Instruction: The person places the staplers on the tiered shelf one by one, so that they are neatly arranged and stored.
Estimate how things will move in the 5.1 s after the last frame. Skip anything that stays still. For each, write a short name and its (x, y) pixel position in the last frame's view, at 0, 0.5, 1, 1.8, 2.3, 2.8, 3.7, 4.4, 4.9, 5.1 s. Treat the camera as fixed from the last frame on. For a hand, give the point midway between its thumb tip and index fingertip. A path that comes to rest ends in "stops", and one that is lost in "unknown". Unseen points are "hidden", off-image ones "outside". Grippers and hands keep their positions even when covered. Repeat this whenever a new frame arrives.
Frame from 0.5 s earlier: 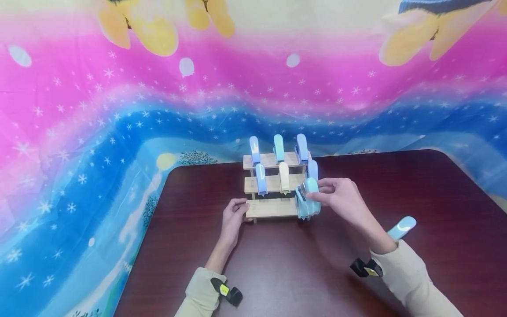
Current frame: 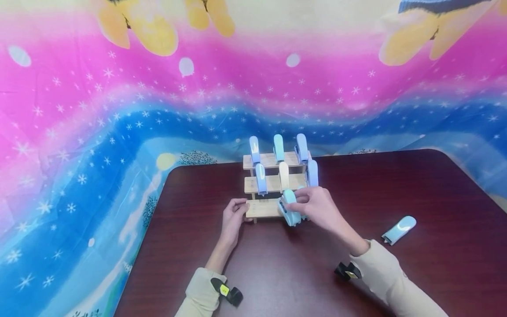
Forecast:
light blue stapler: (290, 208) (281, 209) (277, 207) stops
light blue stapler: (399, 230) (399, 230) (399, 230) (399, 230) (399, 230) (399, 230) (398, 225) (387, 220) (368, 195) (352, 192)
right hand: (292, 203) (286, 210) (278, 205) (295, 199) (355, 186) (388, 198) (403, 216) (389, 214) (372, 189) (358, 183)

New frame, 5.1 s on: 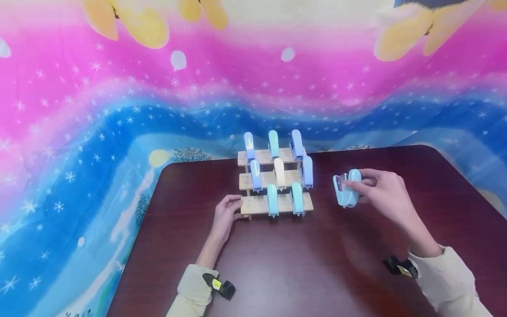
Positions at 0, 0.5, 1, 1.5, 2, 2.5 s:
light blue stapler: (348, 188) (309, 185) (275, 189) (255, 197) (250, 200) (248, 203)
right hand: (352, 180) (313, 176) (280, 181) (257, 188) (251, 191) (249, 193)

